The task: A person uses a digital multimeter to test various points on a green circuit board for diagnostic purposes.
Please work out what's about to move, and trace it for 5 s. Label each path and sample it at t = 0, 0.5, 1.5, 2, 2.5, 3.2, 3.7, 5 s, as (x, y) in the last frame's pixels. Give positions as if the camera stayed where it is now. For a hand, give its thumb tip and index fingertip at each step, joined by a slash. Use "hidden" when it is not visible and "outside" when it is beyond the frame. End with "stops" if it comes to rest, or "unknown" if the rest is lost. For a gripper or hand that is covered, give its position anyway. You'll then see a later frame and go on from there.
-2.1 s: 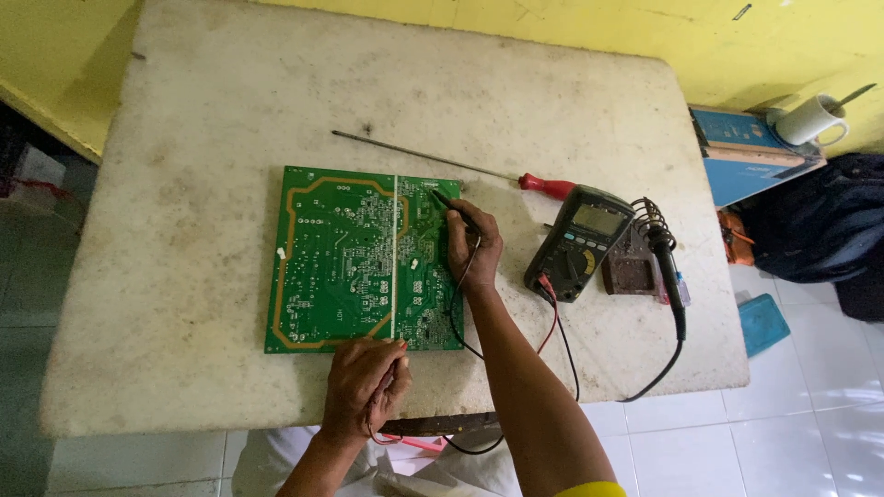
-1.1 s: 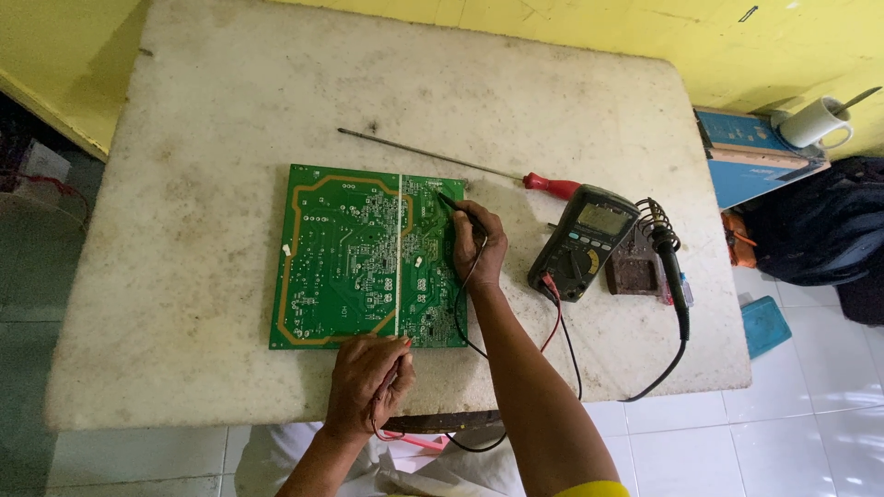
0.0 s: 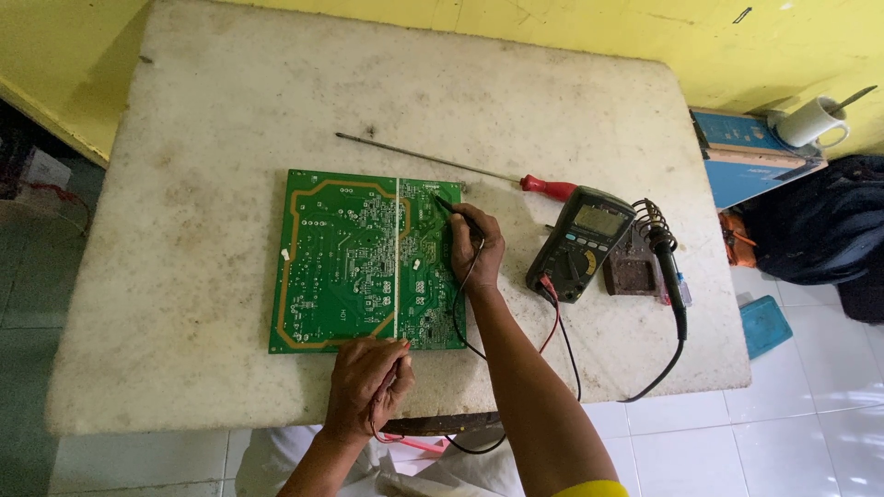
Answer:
black multimeter probe: (459, 215) (458, 216) (457, 217) (473, 234) (474, 282) (437, 217) stops
right hand: (456, 218)/(454, 209) (456, 217)/(455, 209) (455, 218)/(454, 209) (475, 234)/(470, 229) (469, 278)/(461, 277) (435, 218)/(431, 208) stops

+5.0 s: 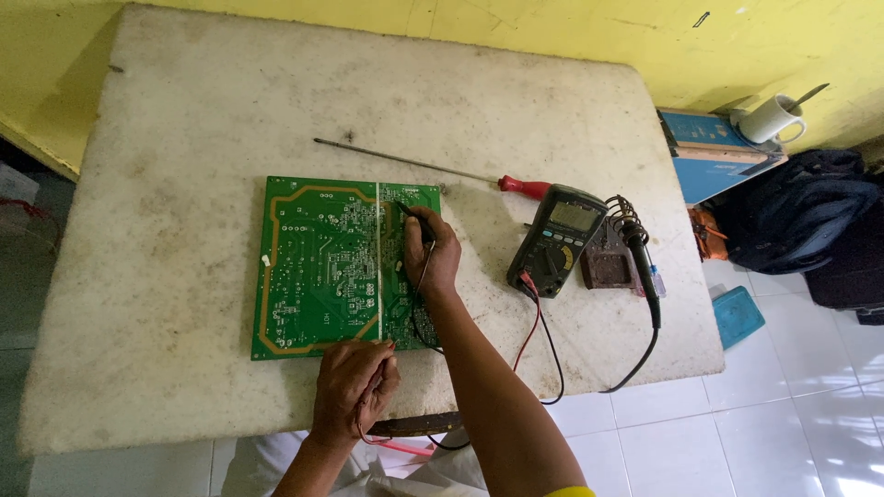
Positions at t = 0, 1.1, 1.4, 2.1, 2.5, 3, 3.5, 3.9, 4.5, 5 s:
black multimeter probe: (416, 221) (446, 234) (444, 354) (440, 363) stops
red multimeter probe: (378, 370) (375, 370) (370, 360) (353, 232) (355, 217) (366, 210) stops
left hand: (389, 359)/(393, 350) (390, 358)/(392, 352) (387, 350)/(387, 347) (374, 225)/(371, 212) (376, 212)/(381, 212) (388, 202)/(385, 207) stops
right hand: (412, 221)/(408, 212) (434, 232)/(439, 230) (430, 351)/(423, 340) (424, 354)/(417, 348) stops

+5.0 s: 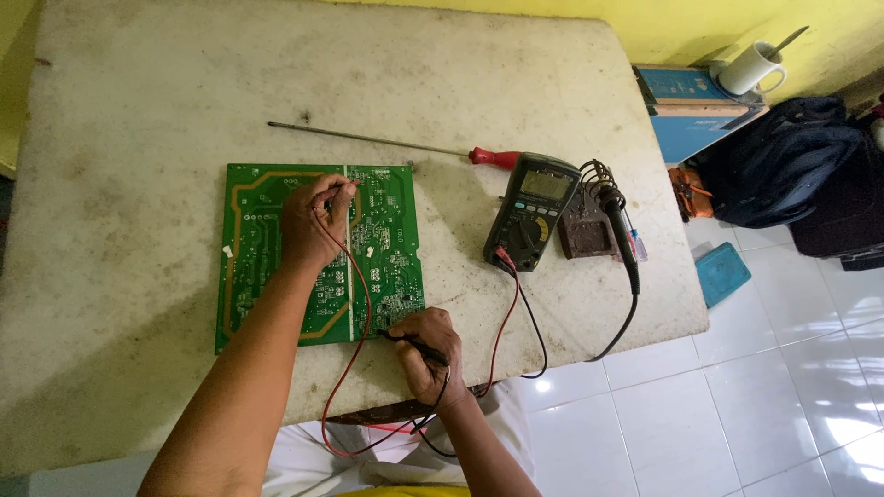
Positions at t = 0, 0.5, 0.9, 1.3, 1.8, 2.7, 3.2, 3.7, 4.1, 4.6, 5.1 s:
black multimeter probe: (417, 345) (418, 345) (417, 346) (418, 345) (417, 345) (282, 417) (400, 356) stops
red multimeter probe: (329, 193) (329, 196) (342, 195) (338, 194) (339, 196) (151, 274) (330, 205) stops
left hand: (350, 185)/(351, 189) (352, 188)/(353, 187) (362, 191)/(361, 183) (358, 191)/(357, 180) (360, 191)/(358, 187) (176, 269)/(171, 263) (344, 202)/(347, 196) stops
right hand: (402, 343)/(391, 338) (402, 343)/(391, 338) (404, 344)/(391, 338) (403, 345)/(392, 338) (403, 344)/(392, 337) (260, 417)/(248, 416) (387, 358)/(375, 350) stops

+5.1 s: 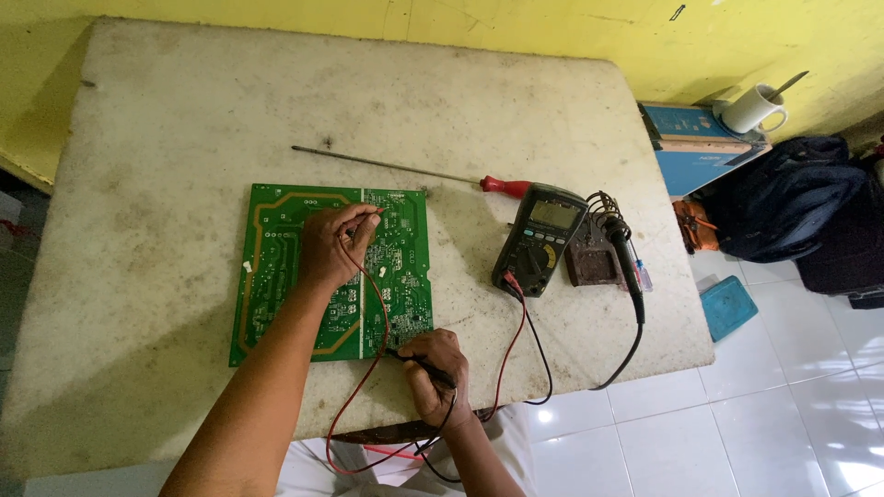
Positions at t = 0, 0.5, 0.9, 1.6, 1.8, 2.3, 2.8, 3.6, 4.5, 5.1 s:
green and brown circuit board: (333, 272) (333, 272) (333, 272) (333, 272) (333, 272) (333, 272) (333, 272) (333, 272) (337, 255) (353, 241)
black multimeter probe: (421, 364) (421, 364) (422, 364) (422, 364) (422, 365) (421, 363) (421, 363) (447, 336) (479, 291) (500, 282)
red multimeter probe: (358, 221) (358, 220) (358, 220) (359, 220) (359, 221) (358, 220) (358, 221) (268, 232) (200, 290) (167, 286)
left hand: (377, 215)/(378, 213) (376, 214)/(378, 213) (376, 214)/(378, 212) (376, 214)/(380, 214) (375, 213)/(379, 214) (376, 214)/(378, 212) (376, 214)/(380, 213) (267, 229)/(281, 218) (196, 286)/(216, 280) (217, 268)/(183, 287)
right hand: (411, 364)/(400, 358) (411, 364)/(399, 358) (410, 363)/(399, 357) (410, 365)/(399, 357) (410, 363)/(399, 357) (411, 364)/(400, 358) (412, 363)/(401, 357) (425, 332)/(436, 313) (432, 301)/(463, 257) (462, 263)/(478, 269)

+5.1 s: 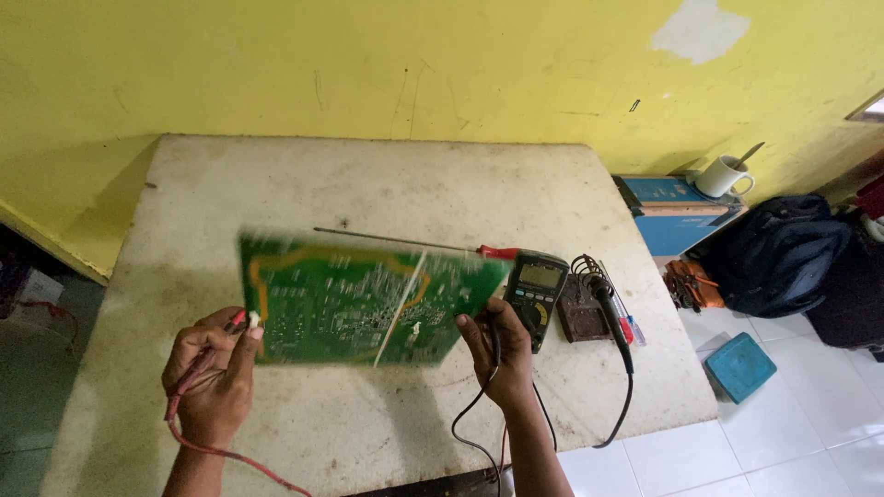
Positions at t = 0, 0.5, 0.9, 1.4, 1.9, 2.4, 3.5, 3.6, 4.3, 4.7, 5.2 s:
green and brown circuit board: (366, 304) (355, 391) stops
black multimeter probe: (493, 335) (467, 358) (452, 376) (513, 414) (522, 485) (541, 473) outside outside outside outside outside
red multimeter probe: (211, 347) (226, 415) (250, 419) (237, 429) (341, 465) outside (526, 452) stops
left hand: (252, 331)/(224, 347) (239, 415)/(239, 398) (255, 423)/(263, 417) (238, 428)/(251, 418) (351, 485)/(370, 463) (446, 455)/(448, 453) (454, 470)/(453, 457) (452, 468)/(454, 459) (452, 471)/(454, 463) (454, 480)/(455, 466) (418, 476)/(447, 451)
right hand: (460, 320)/(473, 325) (443, 394)/(447, 370) (442, 399)/(441, 392) (496, 426)/(496, 410) outside/(498, 480) (548, 462)/(527, 452) (539, 476)/(534, 464) (539, 476)/(534, 465) (536, 480)/(530, 468) stops

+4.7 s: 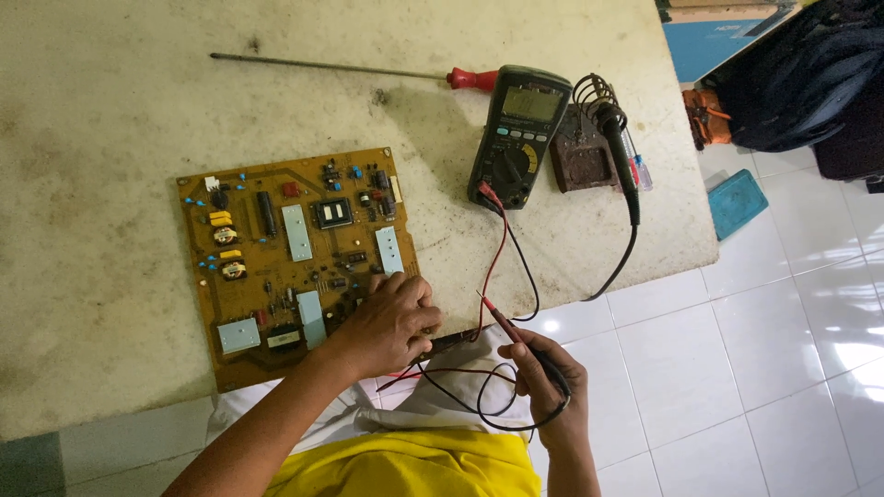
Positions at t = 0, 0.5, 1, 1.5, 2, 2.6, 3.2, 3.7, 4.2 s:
green and brown circuit board: (300, 262) (300, 262) (300, 262) (306, 269) (216, 236) (245, 227) (301, 271) stops
black multimeter probe: (548, 367) (541, 363) (483, 346) (475, 347) (500, 277) (488, 293) (418, 292) (442, 229) (418, 146)
red multimeter probe: (501, 320) (502, 324) (457, 314) (451, 299) (450, 213) (431, 291) (368, 284) (324, 295) (265, 349)
left hand: (427, 347)/(427, 334) (387, 347)/(415, 324) (240, 394)/(240, 374) (203, 402)/(208, 371) outside outside/(19, 81) (199, 171)/(191, 156) (315, 310)/(324, 291) (260, 351)/(262, 335)
right hand: (516, 347)/(509, 334) (514, 349)/(508, 338) (471, 342)/(469, 310) (458, 337)/(460, 306) (474, 264)/(469, 218) (476, 301)/(458, 286) (396, 294)/(384, 281) (426, 225)/(404, 217) (408, 140)/(405, 141)

